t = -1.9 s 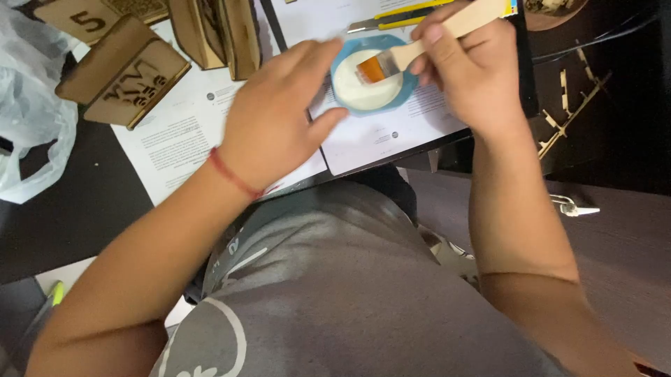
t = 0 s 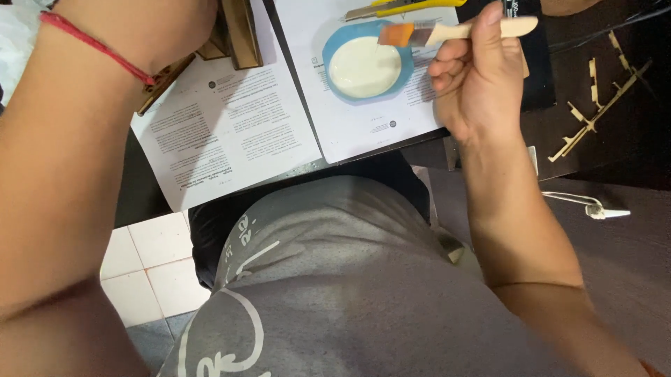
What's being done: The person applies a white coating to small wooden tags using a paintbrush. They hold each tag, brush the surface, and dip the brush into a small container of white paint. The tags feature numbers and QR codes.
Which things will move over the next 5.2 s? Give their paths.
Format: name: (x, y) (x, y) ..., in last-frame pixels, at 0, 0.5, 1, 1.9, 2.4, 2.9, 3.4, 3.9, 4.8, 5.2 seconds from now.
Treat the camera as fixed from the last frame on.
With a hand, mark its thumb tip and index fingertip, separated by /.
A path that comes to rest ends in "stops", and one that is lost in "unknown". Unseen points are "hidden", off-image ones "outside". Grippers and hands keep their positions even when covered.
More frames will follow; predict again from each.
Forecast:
flat paintbrush with wooden handle: (457, 31) (462, 39) (465, 46) (336, 68) (327, 78) (315, 81) (303, 108) (267, 161) (247, 165) (237, 161)
wooden number 8 QR tag stand: (241, 29) (241, 29) (276, 26) (286, 103) (272, 107) (257, 103) (263, 87) (262, 87) (265, 95) (267, 93)
right hand: (494, 11)/(458, 35) (486, 24)/(468, 34) (485, 35)/(471, 39) (368, 59)/(356, 56) (368, 74)/(344, 74) (350, 74)/(333, 76) (296, 100)/(307, 87) (270, 169)/(269, 145) (243, 165)/(240, 150) (223, 174)/(228, 158)

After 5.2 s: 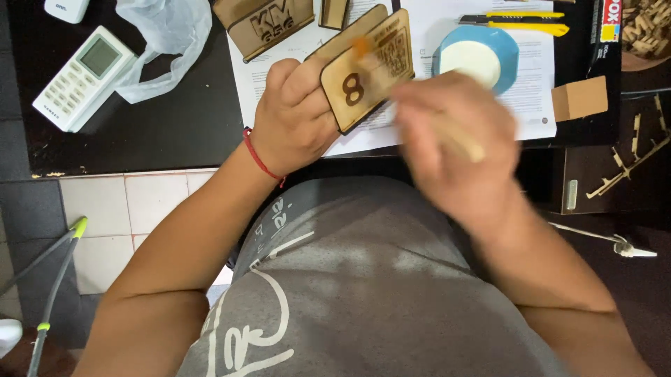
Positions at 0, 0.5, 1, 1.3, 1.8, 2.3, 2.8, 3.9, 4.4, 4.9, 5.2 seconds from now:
flat paintbrush with wooden handle: (417, 103) (380, 131) (412, 142) (447, 100) (388, 169) (478, 184) (364, 262) (535, 169) (414, 242) (440, 210) outside
wooden number 8 QR tag stand: (365, 69) (364, 65) (359, 66) (354, 67) (358, 56) (349, 70) (366, 76) (384, 57) (393, 54) (385, 54) (367, 70)
left hand: (341, 96)/(340, 107) (344, 99)/(342, 103) (350, 95)/(354, 78) (358, 104)/(349, 86) (337, 104)/(345, 91) (344, 114)/(347, 96) (342, 133)/(370, 119) (386, 110)/(372, 85) (371, 125)/(363, 90) (345, 111)/(360, 108) (376, 138)/(360, 117)
right hand: (404, 111)/(400, 100) (373, 142)/(368, 122) (402, 154)/(402, 155) (455, 95)/(445, 99) (372, 184)/(369, 159) (473, 187)/(469, 168) (338, 269)/(341, 269) (537, 188)/(513, 146) (396, 252)/(389, 227) (410, 232)/(403, 220) outside

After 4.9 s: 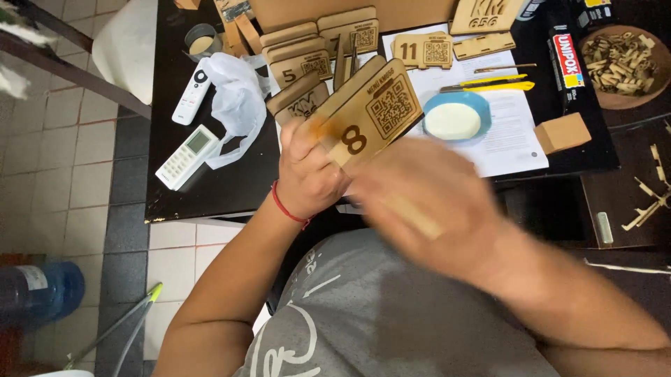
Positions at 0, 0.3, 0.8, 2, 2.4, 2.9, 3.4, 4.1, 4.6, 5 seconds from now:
flat paintbrush with wooden handle: (375, 180) (515, 64) (452, 117) (550, 78) (522, 110) (461, 154) (448, 182) (507, 121) (549, 89) (425, 222)
wooden number 8 QR tag stand: (367, 115) (349, 123) (337, 133) (338, 139) (340, 131) (348, 121) (309, 110) (323, 111) (346, 109) (370, 103)
left hand: (345, 154)/(355, 151) (360, 164)/(350, 152) (354, 176)/(343, 167) (347, 183)/(343, 172) (351, 169)/(347, 163) (348, 156)/(347, 155) (325, 175)/(304, 132) (340, 153)/(311, 147) (303, 137)/(314, 142) (322, 133)/(337, 142)
right hand: (361, 196)/(353, 186) (512, 48)/(505, 47) (438, 155)/(427, 115) (539, 60)/(513, 56) (491, 101)/(479, 87) (430, 162)/(425, 146) (429, 196)/(424, 172) (467, 154)/(470, 140) (517, 117)/(489, 108) (424, 223)/(405, 215)

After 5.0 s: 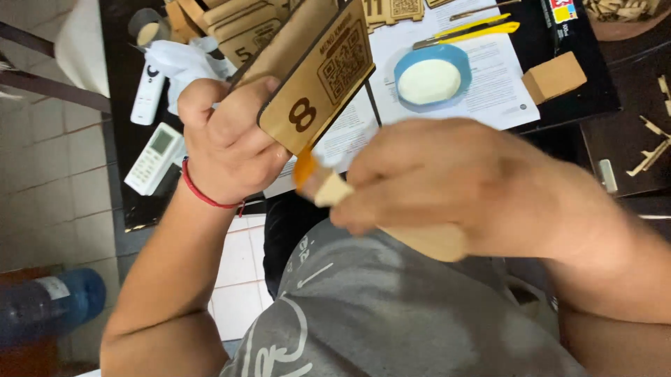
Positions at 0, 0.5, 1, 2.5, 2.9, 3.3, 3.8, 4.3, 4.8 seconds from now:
flat paintbrush with wooden handle: (372, 212) (464, 34) (495, 22) (428, 100) (397, 109) (381, 119) (348, 196) (353, 149) (383, 117)
wooden number 8 QR tag stand: (315, 75) (307, 83) (307, 84) (318, 86) (326, 93) (317, 92) (317, 90) (316, 95) (339, 96)
left hand: (263, 119)/(287, 126) (290, 106)/(291, 119) (296, 108)/(308, 108) (295, 114)/(305, 127) (315, 125)/(315, 110) (316, 131)/(323, 120) (293, 131)/(304, 141) (306, 137)/(319, 141) (327, 134)/(325, 111)
right hand: (372, 213)/(348, 208) (451, 39)/(454, 58) (504, 0)/(495, 30) (412, 111)/(414, 97) (385, 99)/(394, 119) (370, 127)/(370, 124) (339, 196)/(325, 182) (331, 154)/(327, 139) (350, 125)/(348, 110)

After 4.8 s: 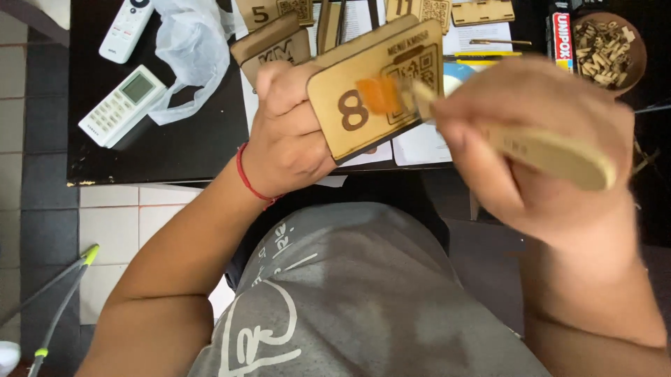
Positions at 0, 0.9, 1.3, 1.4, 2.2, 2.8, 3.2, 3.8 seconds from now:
flat paintbrush with wooden handle: (477, 128) (449, 187) (479, 166) (417, 213) (595, 88) hidden hidden (510, 212)
wooden number 8 QR tag stand: (375, 91) (385, 92) (372, 82) (371, 81) (364, 91) (306, 89) (212, 91) (222, 105)
left hand: (351, 126)/(358, 102) (362, 124)/(363, 116) (350, 118)/(353, 122) (340, 118)/(346, 128) (347, 125)/(345, 133) (319, 158)/(311, 123) (75, 85)/(203, 33) (256, 201)/(216, 149)
right hand: (440, 128)/(435, 112) (437, 172)/(426, 160) (473, 182)/(437, 174) (428, 224)/(396, 202) (560, 78)/(558, 63) (633, 111)/(665, 79) unknown

